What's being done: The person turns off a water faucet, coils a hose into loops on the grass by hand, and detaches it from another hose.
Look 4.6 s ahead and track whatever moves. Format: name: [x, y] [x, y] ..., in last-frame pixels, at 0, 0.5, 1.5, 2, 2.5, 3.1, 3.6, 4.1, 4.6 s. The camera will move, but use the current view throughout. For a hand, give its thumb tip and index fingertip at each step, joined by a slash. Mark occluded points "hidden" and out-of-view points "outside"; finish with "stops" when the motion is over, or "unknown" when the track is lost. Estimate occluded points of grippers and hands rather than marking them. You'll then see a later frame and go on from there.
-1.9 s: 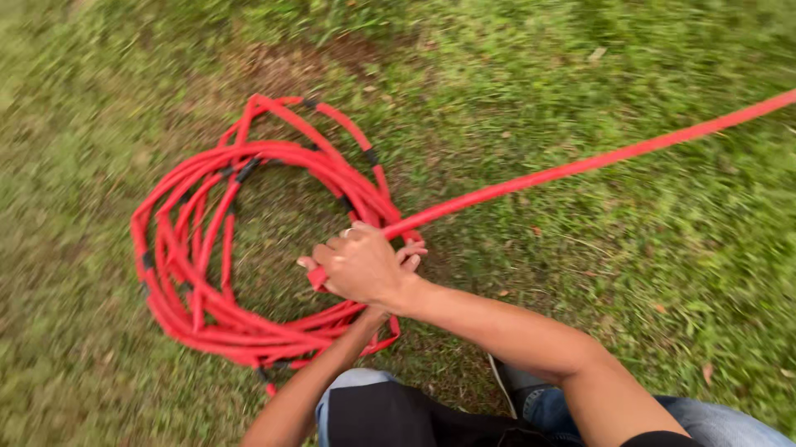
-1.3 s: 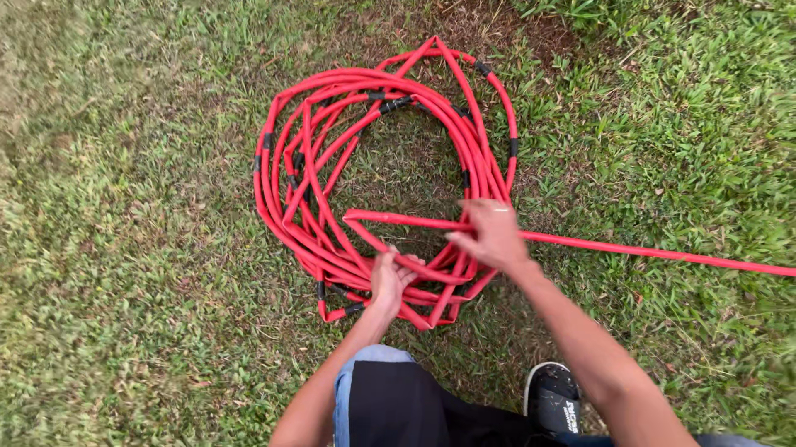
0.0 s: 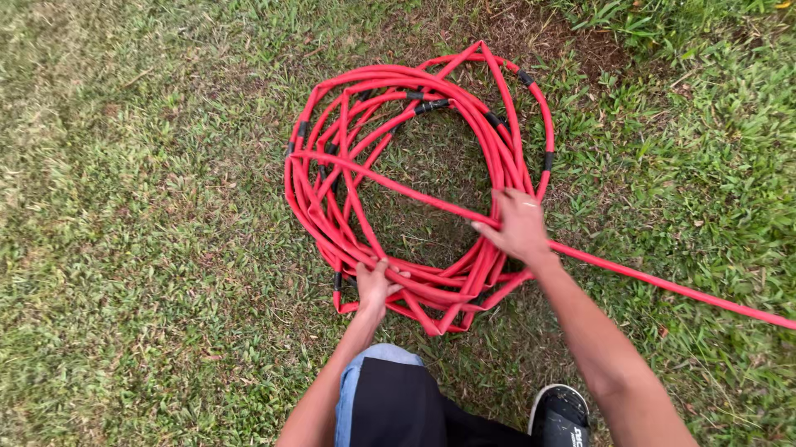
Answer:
red hose with black tape: [417, 192] [406, 187] [424, 185] [425, 197] [470, 193] [435, 188] [429, 216] [410, 202] [410, 183]
left hand: [383, 259]/[380, 261] [384, 259]/[376, 253] [436, 248]/[417, 215] [542, 277]/[553, 233] [553, 225]/[542, 216] [524, 208]/[518, 191] [512, 315]/[513, 294] [390, 237]/[397, 246] [370, 230]/[379, 239]
right hand: [476, 226]/[497, 190] [525, 156]/[529, 183] [621, 229]/[653, 215] [614, 288]/[628, 295] [537, 261]/[554, 228] [694, 274]/[691, 277] [505, 157]/[531, 173] [459, 230]/[473, 195] [572, 205]/[597, 214]

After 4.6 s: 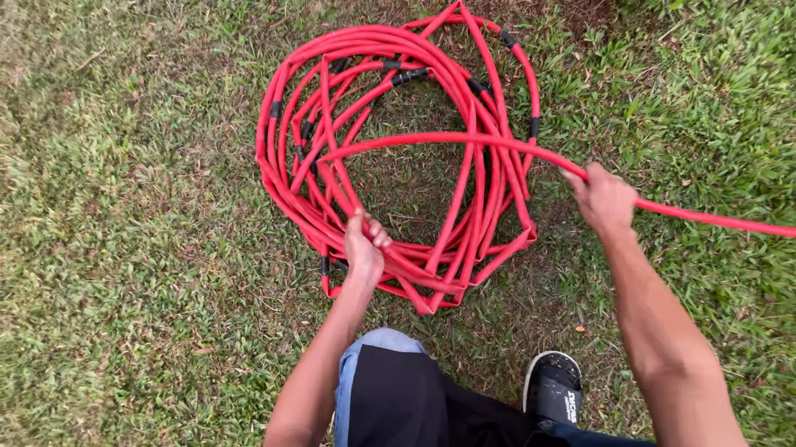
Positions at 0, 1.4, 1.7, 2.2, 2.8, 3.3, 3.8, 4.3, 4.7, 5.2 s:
red hose with black tape: [398, 161] [390, 166] [395, 162] [383, 156] [378, 158] [372, 175] [349, 195] [359, 193] [386, 194] [383, 162]
left hand: [360, 211]/[369, 220] [368, 236]/[381, 244] [356, 251]/[372, 267] [400, 233]/[389, 205] [395, 270]/[398, 253] [447, 258]/[446, 239] [492, 195]/[496, 197] [511, 197]/[511, 205] [519, 217]/[512, 204] [457, 257]/[461, 248]
right hand: [565, 176]/[591, 185] [462, 144]/[476, 149] [447, 189]/[464, 152] [519, 126]/[546, 119] [561, 142]/[578, 158] [496, 168]/[508, 181] [547, 214]/[555, 228] [622, 306]/[633, 312] [581, 284]/[595, 280] [354, 225]/[364, 214]

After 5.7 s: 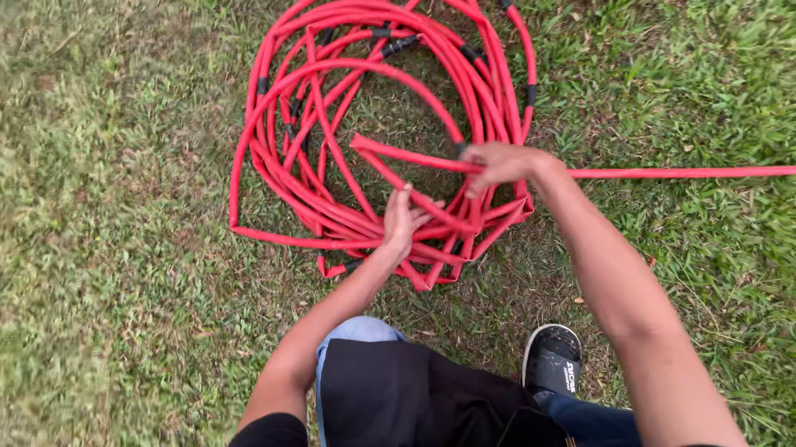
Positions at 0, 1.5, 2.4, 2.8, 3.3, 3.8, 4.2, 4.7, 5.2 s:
red hose with black tape: [388, 139] [408, 138] [397, 132] [407, 135] [401, 132] [400, 144] [401, 140] [417, 142] [406, 149]
left hand: [406, 186]/[416, 189] [373, 213]/[377, 219] [368, 208]/[374, 213] [383, 219]/[388, 223] [431, 197]/[414, 189] [472, 216]/[464, 194] [477, 210]/[466, 184] [485, 195]/[476, 172] [508, 245]/[506, 208]
right hand: [473, 198]/[465, 171] [462, 144]/[480, 134] [557, 113]/[580, 128] [433, 59]/[445, 30] [603, 159]/[635, 119] [604, 205]/[629, 198] [505, 249]/[512, 249] [510, 285]/[516, 274] [557, 232]/[564, 229]

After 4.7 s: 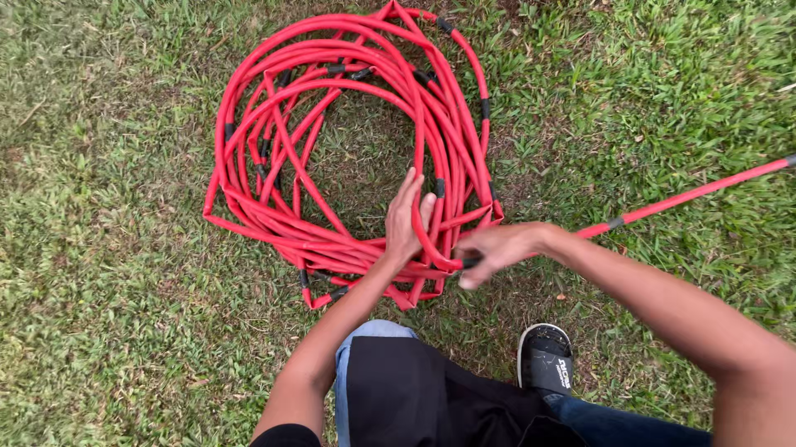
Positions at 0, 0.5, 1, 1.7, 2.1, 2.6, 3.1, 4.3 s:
red hose with black tape: [354, 159] [342, 169] [343, 146] [350, 135] [336, 142] [335, 156] [340, 143] [356, 170]
left hand: [432, 199]/[421, 177] [463, 245]/[455, 208] [361, 222]/[384, 210] [345, 219]/[372, 213] [347, 217]/[375, 211] [382, 243]/[410, 248] [321, 232]/[327, 237] [433, 252]/[432, 218]
right hand: [471, 285]/[477, 272] [501, 227]/[509, 222] [306, 177]/[276, 133] [512, 131]/[531, 134] [470, 131]/[483, 149] [261, 91]/[265, 75] [504, 105]/[523, 59] [565, 108]/[592, 59]

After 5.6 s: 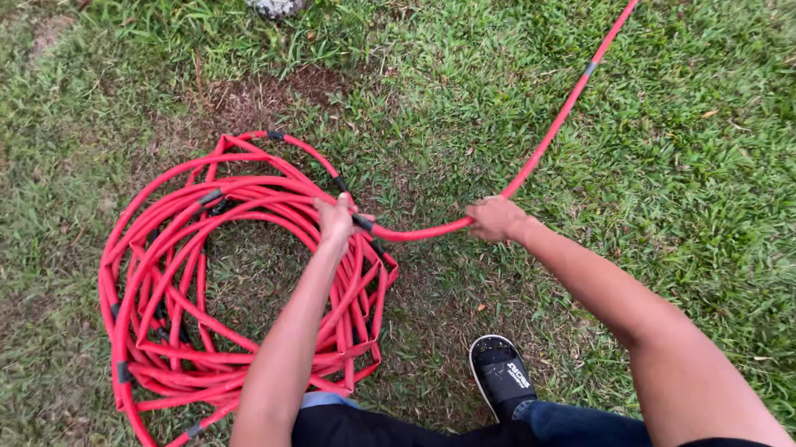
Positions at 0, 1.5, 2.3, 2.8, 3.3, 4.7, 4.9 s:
red hose with black tape: [246, 283] [237, 245] [227, 266] [240, 238] [234, 242] [270, 279] [271, 283]
left hand: [344, 195]/[315, 199] [244, 268]/[260, 268] [254, 316]/[257, 316] [241, 338]/[241, 339] [243, 337]/[216, 350] [400, 244]/[365, 205] [385, 230]/[384, 227]
right hand: [462, 238]/[469, 225] [402, 172]/[411, 159] [135, 199]/[104, 153] [294, 236]/[296, 209] [301, 155]/[316, 132] [408, 249]/[426, 241] [426, 261]/[420, 244]

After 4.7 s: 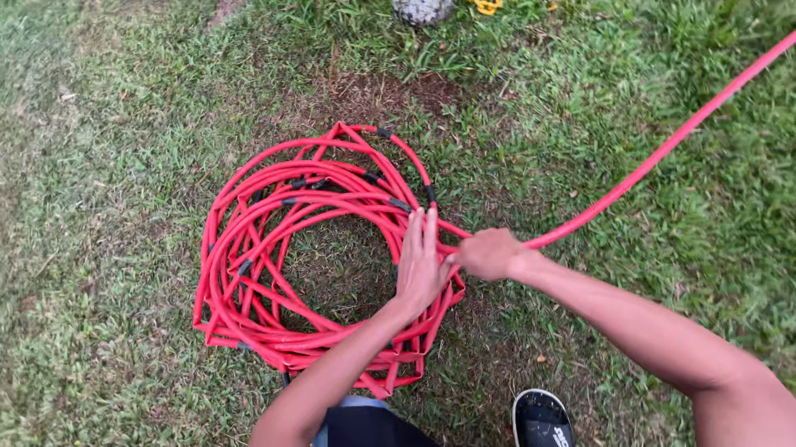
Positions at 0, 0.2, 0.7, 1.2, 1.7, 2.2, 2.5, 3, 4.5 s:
red hose with black tape: [328, 261] [328, 264] [299, 282] [312, 250] [308, 226] [292, 230] [283, 231] [296, 229] [308, 237]
left hand: [450, 258]/[428, 216] [439, 243]/[437, 241] [393, 233]/[379, 229] [446, 295]/[447, 284] [333, 296]/[340, 289] [270, 299]/[283, 297] [275, 312]/[283, 316] [285, 317]/[283, 318] [401, 244]/[392, 222]
right hand: [454, 266]/[470, 265] [469, 280]/[466, 265] [554, 237]/[565, 237] [269, 286]/[240, 270] [403, 202]/[416, 183] [381, 186]/[410, 191] [202, 209]/[193, 180] [363, 206]/[369, 196] [465, 189]/[481, 180]

